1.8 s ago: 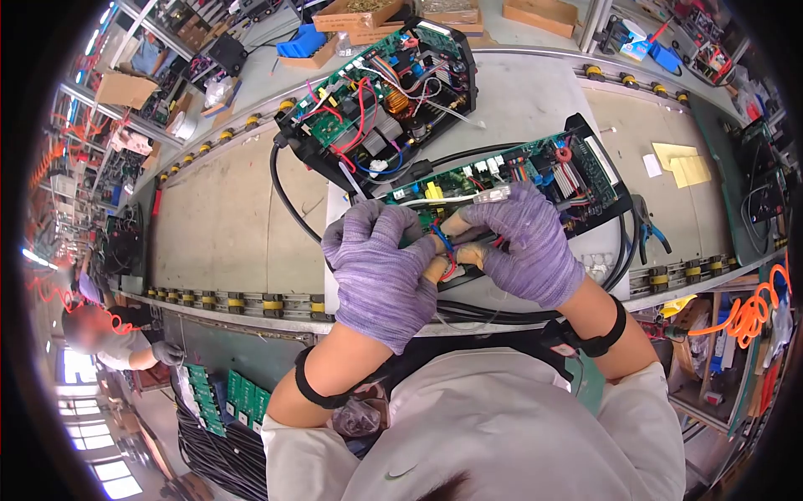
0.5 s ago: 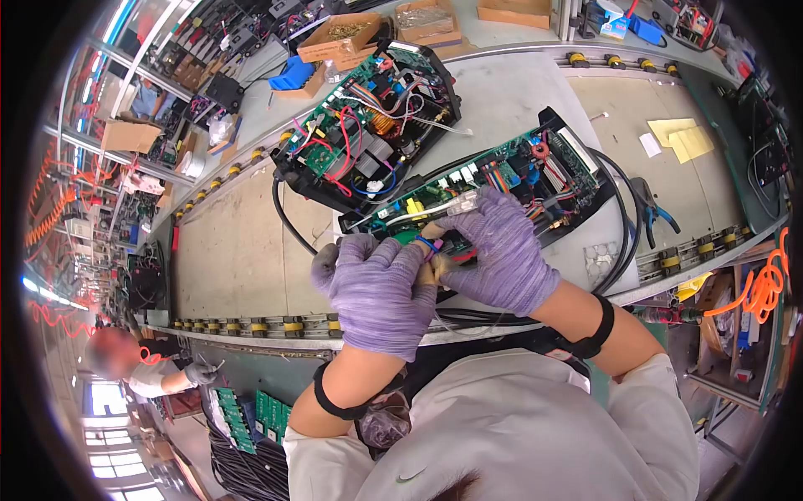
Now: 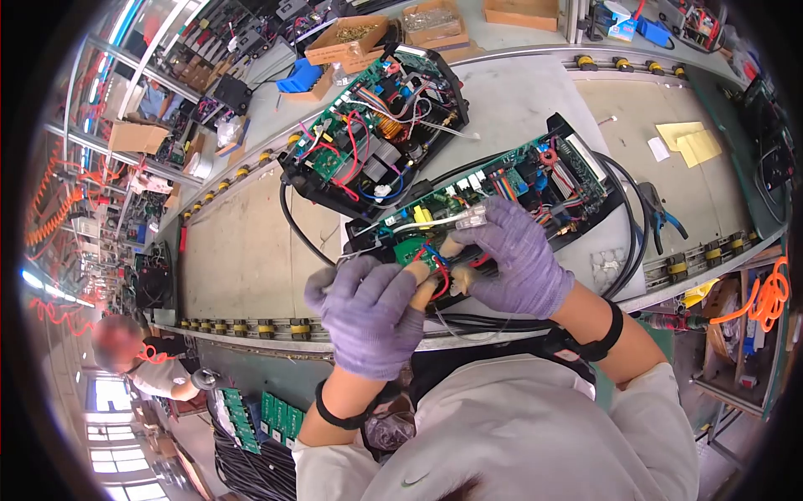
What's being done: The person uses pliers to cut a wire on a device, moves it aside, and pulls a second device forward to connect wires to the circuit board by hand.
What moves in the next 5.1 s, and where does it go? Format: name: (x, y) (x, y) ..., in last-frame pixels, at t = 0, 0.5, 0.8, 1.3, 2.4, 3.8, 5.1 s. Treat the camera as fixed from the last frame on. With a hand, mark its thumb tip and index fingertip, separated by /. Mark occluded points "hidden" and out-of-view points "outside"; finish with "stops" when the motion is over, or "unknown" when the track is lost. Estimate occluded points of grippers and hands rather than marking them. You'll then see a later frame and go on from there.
open black device with circuit boards: (484, 213) (484, 213) (484, 213) (484, 213) (483, 218) (487, 215) (467, 224)
red wire with terminal: (444, 278) (433, 260) (431, 264) (430, 263) hidden hidden (409, 268)
left hand: (420, 286)/(417, 281) (430, 316)/(437, 302) (430, 307)/(414, 303) (434, 300)/(414, 301) (430, 306)/(367, 280) (430, 311)/(387, 287) (441, 337)/(416, 323)
right hand: (465, 269)/(460, 238) (458, 302)/(428, 277) (447, 298)/(424, 280) (447, 296)/(439, 279) (437, 289)/(427, 266) (425, 285)/(418, 268) (428, 304)/(411, 288)

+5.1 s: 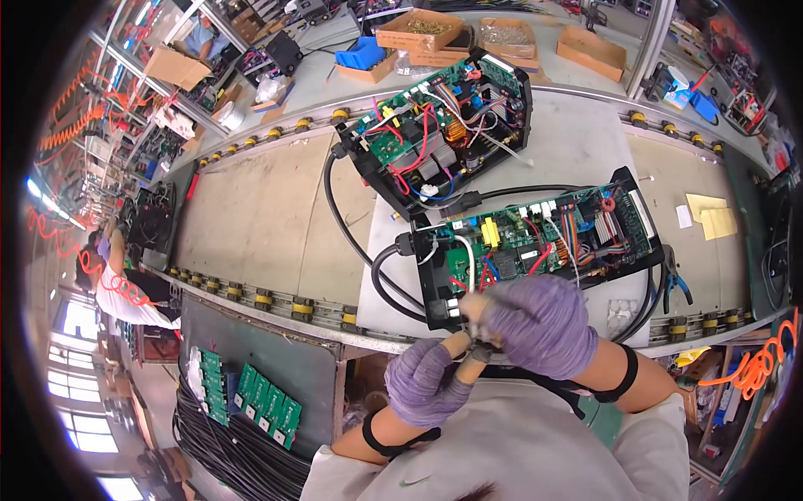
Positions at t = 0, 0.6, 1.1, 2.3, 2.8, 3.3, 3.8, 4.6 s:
thick white wire with clear terminal: (472, 266) (472, 266) (472, 266) (472, 266) (483, 258) (473, 270) (473, 251) (474, 249)
left hand: (482, 352)/(466, 334) (494, 355)/(462, 327) (469, 344)/(446, 337) (460, 322)/(425, 298) (461, 325)/(425, 303) (463, 331)/(431, 318) (471, 321)/(408, 274) (470, 320)/(416, 276)
right hand: (488, 318)/(474, 300) (486, 343)/(470, 310) (489, 326)/(477, 315) (482, 323)/(474, 303) (505, 289)/(496, 263) (480, 321)/(470, 301) (492, 312)/(479, 292) (494, 306)/(485, 290)

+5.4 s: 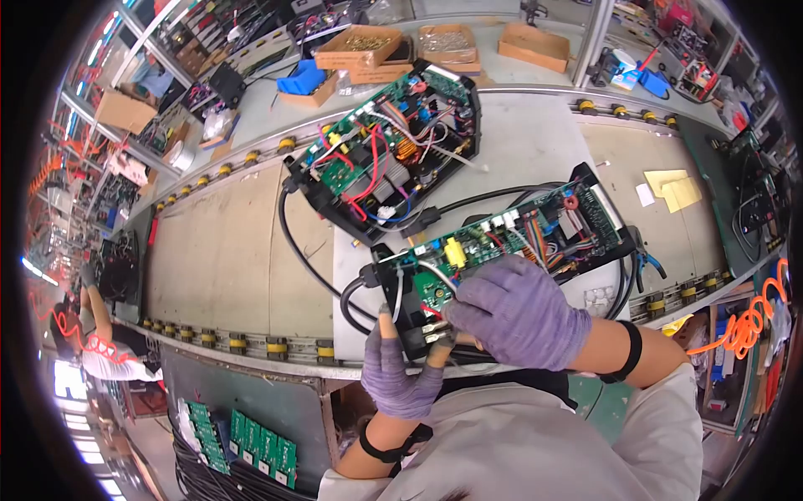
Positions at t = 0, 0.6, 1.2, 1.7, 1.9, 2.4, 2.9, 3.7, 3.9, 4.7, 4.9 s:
thin gray wire: hidden hidden (452, 342) (461, 360) (459, 364) (453, 360) (442, 340) (433, 339) (435, 339) (447, 335) (448, 335)
left hand: (446, 340)/(383, 310) (445, 333)/(420, 306) (425, 348)/(387, 323) (463, 398)/(461, 385) (456, 408)/(457, 394) (458, 412)/(460, 395) (470, 385)/(473, 368) (457, 357)/(461, 347) (456, 356)/(462, 346) (497, 365)/(490, 343) (504, 366)/(500, 341)
right hand: (469, 330)/(455, 311) (617, 244)/(616, 210) (583, 280)/(624, 232) (532, 366)/(533, 348) (470, 347)/(461, 322) (481, 334)/(474, 319) (622, 285)/(656, 253) (625, 225)/(617, 213) (629, 223)/(627, 216) (540, 372)/(543, 353) (520, 372)/(517, 350)

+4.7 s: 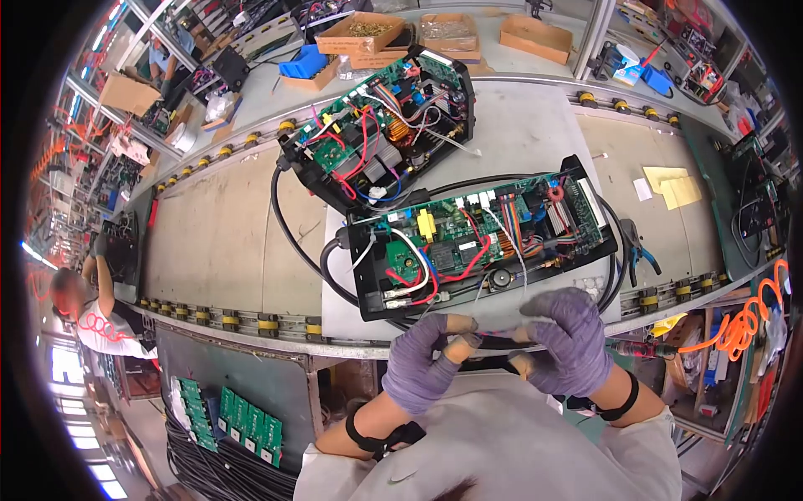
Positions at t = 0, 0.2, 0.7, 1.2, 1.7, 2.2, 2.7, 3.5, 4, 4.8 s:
thin white wire with plug: (517, 253) (517, 253) (517, 253) (488, 212) (482, 213) (479, 214) (483, 213) (485, 205) (484, 204) (514, 229)
thin gray wire: (428, 312) (428, 311) (428, 309) (406, 333) stops
left hand: (475, 344)/(470, 322) (481, 345)/(478, 319) (471, 344)/(456, 322) (400, 288)/(376, 254) (399, 286)/(382, 256) (400, 289)/(384, 260) (397, 286)/(385, 260) stops
right hand: (520, 355)/(522, 334) (500, 354)/(496, 330) (496, 341)/(488, 323) (492, 232)/(499, 226) (483, 232)/(490, 220) (482, 233)/(489, 222) (479, 228)/(487, 220) (482, 214)/(482, 172) (489, 213)/(482, 180) (521, 243)/(523, 225)

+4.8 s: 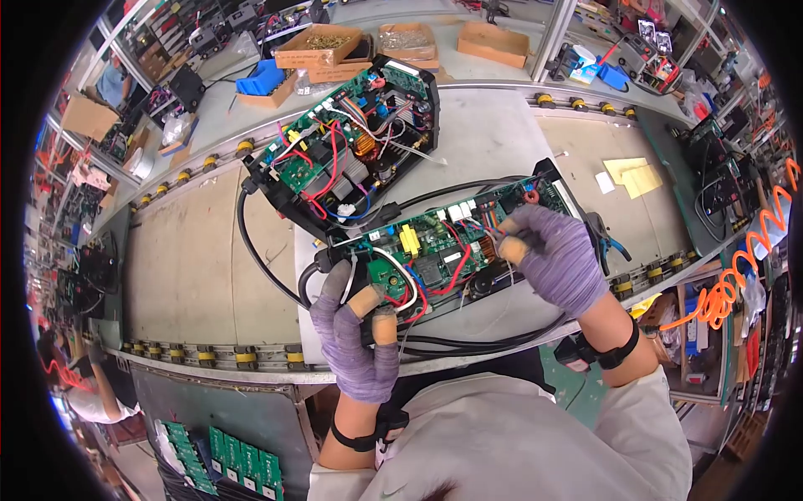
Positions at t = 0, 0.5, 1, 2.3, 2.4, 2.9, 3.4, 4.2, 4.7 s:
left hand: (389, 310)/(375, 287) (382, 314)/(355, 299) (499, 315)/(492, 274) (500, 333)/(473, 267) stops
right hand: (505, 249)/(504, 231) (496, 249)/(493, 224) (490, 246)/(489, 224) (494, 250)/(490, 273) (493, 234)/(493, 269) (476, 231)/(492, 260) (475, 236)/(491, 250) (474, 231)/(488, 251) (476, 236)/(485, 258)

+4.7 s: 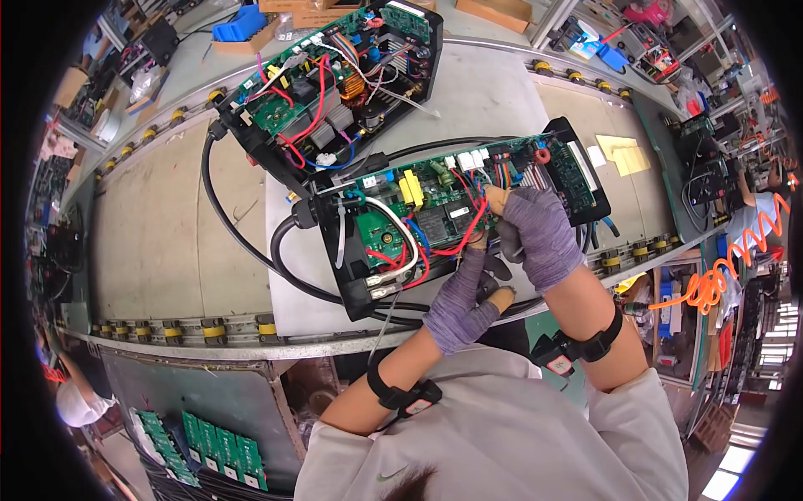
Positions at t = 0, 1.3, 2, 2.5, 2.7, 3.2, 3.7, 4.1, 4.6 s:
open black device with circuit boards: (462, 212) (456, 208) (456, 208) (458, 207) (439, 211) (451, 209) (439, 207) (439, 210) (431, 214)
thin white wire with plug: hidden (495, 239) (517, 242) stops
left hand: (503, 299)/(480, 224) (474, 338)/(465, 305) (424, 347)/(406, 331) (382, 291)/(345, 261) (382, 289)/(347, 260) (379, 288)/(347, 259) (377, 288)/(348, 260) (372, 290)/(344, 262) (382, 293)/(353, 263)
right hand: (487, 192)/(492, 219) (513, 309)/(499, 295) (546, 280)/(545, 268) (569, 226)/(595, 206) (569, 243)/(596, 219) (535, 228)/(547, 205) (504, 221)/(525, 196) (517, 221)/(525, 216) (546, 297)/(549, 282)

